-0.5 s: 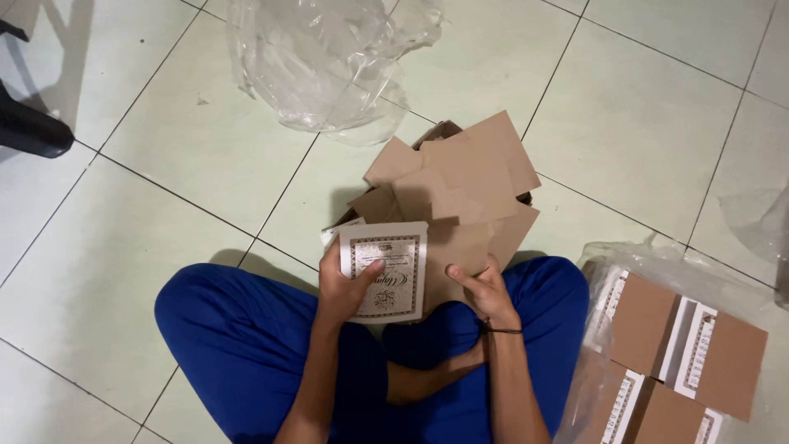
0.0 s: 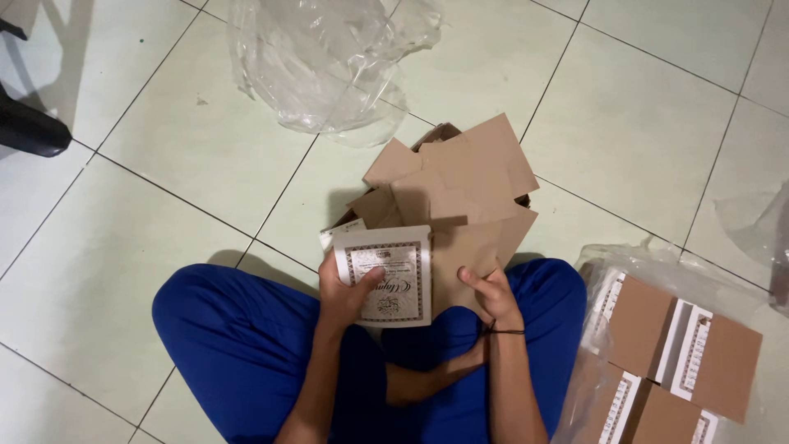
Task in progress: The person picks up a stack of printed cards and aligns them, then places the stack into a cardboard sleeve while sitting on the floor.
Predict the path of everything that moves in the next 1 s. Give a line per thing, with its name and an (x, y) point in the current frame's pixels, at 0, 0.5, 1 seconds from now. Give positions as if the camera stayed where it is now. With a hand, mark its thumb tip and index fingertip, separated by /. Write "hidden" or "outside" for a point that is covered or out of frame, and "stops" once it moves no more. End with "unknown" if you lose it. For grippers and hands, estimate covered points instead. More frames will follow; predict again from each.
stack of white printed cards: (383, 276) (382, 274) (393, 295)
brown cardboard sleeve: (462, 264) (463, 262) (443, 300)
left hand: (385, 279)/(368, 259) (385, 277)/(366, 256) (389, 302)/(376, 274)
right hand: (462, 277)/(467, 249) (462, 276)/(467, 251) (472, 303)/(461, 229)

